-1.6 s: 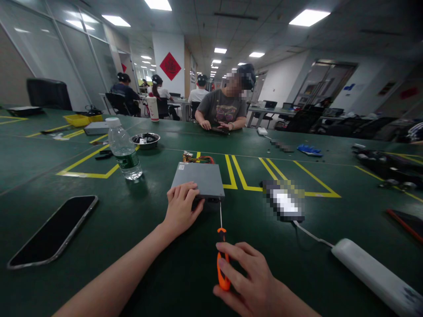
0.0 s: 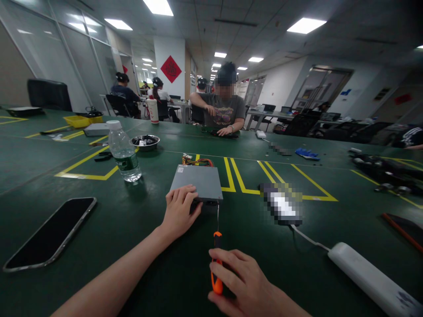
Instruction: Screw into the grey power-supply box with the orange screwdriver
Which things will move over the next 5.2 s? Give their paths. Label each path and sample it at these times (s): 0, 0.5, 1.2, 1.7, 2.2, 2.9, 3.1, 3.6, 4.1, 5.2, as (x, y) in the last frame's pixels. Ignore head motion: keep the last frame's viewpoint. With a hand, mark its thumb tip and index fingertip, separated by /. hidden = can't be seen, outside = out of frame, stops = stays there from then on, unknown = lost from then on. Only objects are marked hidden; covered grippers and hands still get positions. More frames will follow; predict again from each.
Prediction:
orange and black screwdriver: (217, 242) (222, 238) (223, 239) (227, 240) (224, 243) (228, 243) (229, 242) (232, 243) (229, 243) (220, 242)
right hand: (214, 292)/(209, 269) (216, 286)/(218, 268) (217, 293)/(215, 267) (232, 265)/(225, 259) (224, 264)/(220, 252) (232, 259)/(224, 251) (231, 260)/(226, 251) (230, 247)/(232, 249) (226, 241)/(224, 246) (221, 246)/(222, 244)

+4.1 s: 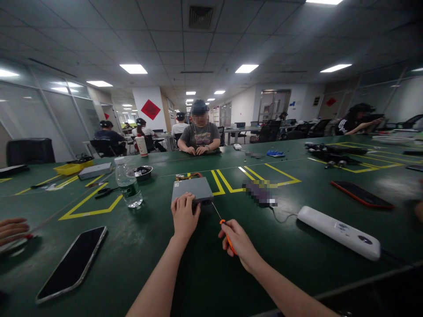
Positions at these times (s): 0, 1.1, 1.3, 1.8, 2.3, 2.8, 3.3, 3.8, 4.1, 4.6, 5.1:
orange and black screwdriver: (224, 225) (217, 225) (216, 225) (209, 224) (212, 220) (210, 224) (209, 223) (210, 222) (212, 223) (211, 225) (210, 225)
right hand: (221, 223)/(221, 229) (218, 228)/(219, 226) (217, 233)/(217, 225) (211, 238)/(204, 232) (212, 236)/(211, 230) (208, 238)/(210, 231) (206, 241)/(207, 233) (209, 239)/(209, 230) (210, 236)/(213, 228) (211, 235)/(215, 232) (214, 236)/(215, 233)

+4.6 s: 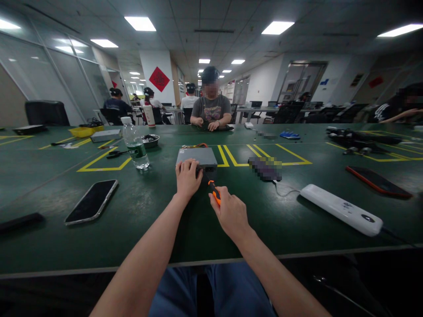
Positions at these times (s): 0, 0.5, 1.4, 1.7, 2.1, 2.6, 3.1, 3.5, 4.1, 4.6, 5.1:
orange and black screwdriver: (212, 185) (211, 185) (225, 183) (225, 183) (224, 183) (223, 183) (223, 182) (219, 183) (223, 183) stops
right hand: (212, 193)/(215, 192) (214, 194)/(215, 193) (228, 191)/(228, 190) (228, 191)/(228, 191) (227, 191)/(227, 190) (226, 191)/(224, 187) (224, 192)/(222, 191) (221, 196)/(218, 192) (224, 193)/(223, 191) stops

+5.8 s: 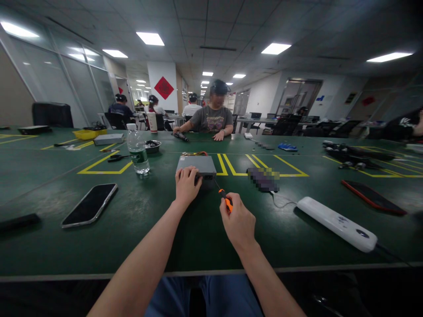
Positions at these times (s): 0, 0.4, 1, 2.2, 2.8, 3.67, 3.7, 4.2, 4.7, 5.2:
orange and black screwdriver: (222, 193) (213, 193) (212, 192) (208, 190) (202, 191) (202, 194) (202, 194) (204, 191) stops
right hand: (226, 199)/(226, 198) (217, 201)/(216, 200) (215, 202)/(214, 200) (207, 204)/(206, 195) (200, 214)/(196, 202) (195, 220)/(196, 206) (196, 220)/(195, 205) (201, 214)/(199, 202) (203, 212)/(201, 200) (204, 211)/(199, 200)

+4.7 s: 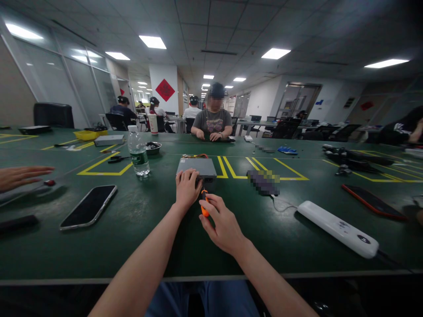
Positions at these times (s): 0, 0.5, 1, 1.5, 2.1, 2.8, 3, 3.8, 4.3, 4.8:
orange and black screwdriver: (204, 194) (206, 193) (205, 194) (206, 194) (208, 195) (207, 196) (216, 197) (218, 196) stops
right hand: (204, 216)/(201, 204) (205, 215)/(200, 204) (206, 214)/(200, 202) (204, 214)/(202, 202) (204, 213)/(207, 203) (209, 209)/(205, 206) (217, 208)/(214, 206) (219, 205)/(215, 203) (216, 205)/(215, 199) (213, 209)/(211, 201)

